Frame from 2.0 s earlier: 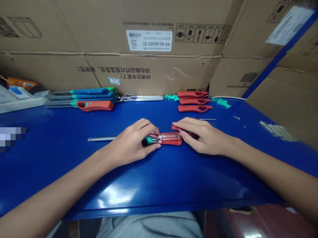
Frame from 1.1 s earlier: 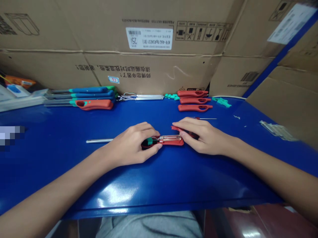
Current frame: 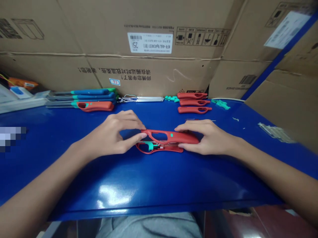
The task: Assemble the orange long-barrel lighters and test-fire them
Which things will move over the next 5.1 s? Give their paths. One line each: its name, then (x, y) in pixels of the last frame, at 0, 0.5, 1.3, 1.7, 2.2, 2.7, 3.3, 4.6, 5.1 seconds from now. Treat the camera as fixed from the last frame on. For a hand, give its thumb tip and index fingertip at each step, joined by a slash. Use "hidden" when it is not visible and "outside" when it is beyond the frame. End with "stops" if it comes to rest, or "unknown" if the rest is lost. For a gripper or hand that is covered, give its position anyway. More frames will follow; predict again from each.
orange lighter cover half-shell: (171, 137) (162, 142) (160, 144) (161, 139) (163, 135) (164, 134) (183, 130) (184, 136) (186, 131)
left hand: (146, 136)/(148, 135) (139, 143)/(139, 142) (137, 144)/(137, 145) (139, 140)/(138, 139) (143, 141)/(143, 139) (143, 139)/(145, 137) (146, 140)/(149, 142) (150, 140)/(151, 143) (150, 140)/(151, 143)
right hand: (182, 144)/(175, 133) (182, 150)/(173, 140) (180, 153)/(170, 143) (180, 146)/(172, 139) (181, 138)/(174, 132) (182, 135)/(175, 130) (195, 120)/(201, 129) (194, 129)/(195, 134) (195, 124)/(195, 129)

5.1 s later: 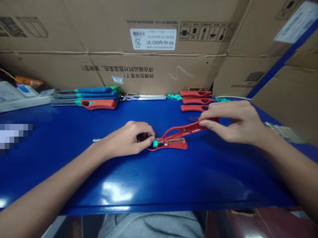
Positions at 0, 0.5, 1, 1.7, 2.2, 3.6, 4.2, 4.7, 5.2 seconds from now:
orange lighter cover half-shell: (190, 129) (187, 131) (186, 126) (185, 129) stops
left hand: (153, 138)/(154, 141) (150, 138)/(152, 140) (144, 138)/(149, 140) (143, 142)/(150, 142) (151, 142)/(152, 139) (148, 141)/(147, 141) stops

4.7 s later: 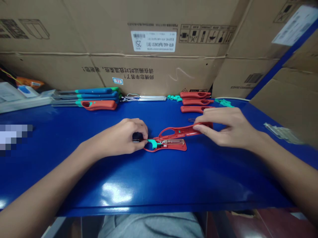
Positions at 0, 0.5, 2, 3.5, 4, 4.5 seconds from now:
orange lighter cover half-shell: (183, 132) (183, 131) (184, 130) (181, 126) (182, 125) (174, 131)
left hand: (146, 142)/(147, 142) (146, 142)/(148, 141) (151, 142)/(145, 145) (147, 143)/(148, 138) (150, 149)/(151, 144) (156, 153)/(152, 143)
right hand: (196, 126)/(196, 129) (196, 125)/(195, 128) (197, 125)/(197, 129) (194, 121)/(193, 123) (194, 123)/(190, 122) (181, 143)/(176, 125)

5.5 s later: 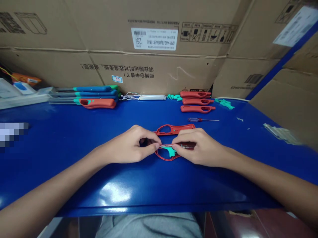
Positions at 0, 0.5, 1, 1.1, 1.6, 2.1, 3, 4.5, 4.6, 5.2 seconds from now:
open orange lighter body with green trigger and metal barrel: (170, 151) (169, 154) (169, 157) (169, 157) (169, 160) (168, 161) (170, 158) stops
left hand: (159, 148)/(162, 150) (157, 152)/(160, 156) (161, 155)/(165, 159) (161, 155)/(164, 160) (162, 156)/(164, 162) (157, 156)/(163, 162) (141, 157)/(143, 157) (150, 153)/(149, 154) stops
right hand: (176, 147)/(173, 152) (176, 149)/(173, 157) (173, 152)/(175, 160) (174, 152)/(176, 161) (179, 164)/(179, 167) (174, 171)/(170, 162) (176, 169)/(170, 160) stops

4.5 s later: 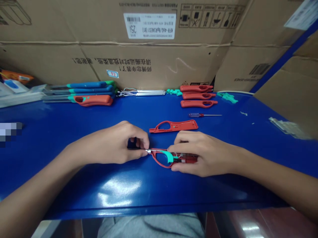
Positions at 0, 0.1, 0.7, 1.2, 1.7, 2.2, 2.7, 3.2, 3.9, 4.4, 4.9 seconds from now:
left hand: (148, 153)/(147, 153) (149, 153)/(147, 153) (149, 153)/(148, 155) (150, 154)/(147, 156) (147, 154)/(152, 154) (154, 160)/(152, 158) (156, 160)/(154, 159) (152, 158)/(152, 158) (153, 157)/(163, 146) (152, 156)/(162, 155) (153, 156)/(161, 156)
right hand: (174, 168)/(168, 158) (174, 168)/(168, 158) (173, 168)/(167, 158) (174, 168)/(168, 157) (172, 164)/(168, 152) (175, 152)/(170, 156) (172, 153)/(172, 158) (177, 152)/(178, 157) (178, 153)/(171, 155) (177, 154)/(167, 156) (176, 154)/(167, 156)

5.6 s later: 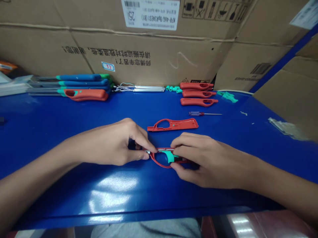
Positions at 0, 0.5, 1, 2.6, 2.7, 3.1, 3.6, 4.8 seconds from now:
open orange lighter body with green trigger and metal barrel: (169, 155) (169, 157) (170, 146) (169, 150) (169, 151) (169, 151) (168, 153) (167, 154)
orange lighter cover half-shell: (173, 125) (173, 125) (173, 125) (173, 125) (173, 125) (173, 125) (173, 125) (173, 118)
left hand: (150, 159)/(162, 160) (152, 157)/(159, 163) (151, 143)/(159, 152) (151, 148)/(156, 155) (150, 149)/(157, 154) (147, 149)/(155, 154) (148, 152)/(155, 155) (147, 129)/(152, 114)
right hand: (176, 163)/(175, 165) (174, 165)/(176, 164) (179, 153)/(174, 154) (176, 158)/(175, 156) (176, 160)/(176, 157) (177, 162)/(175, 159) (178, 159)/(176, 155) (192, 117)/(181, 114)

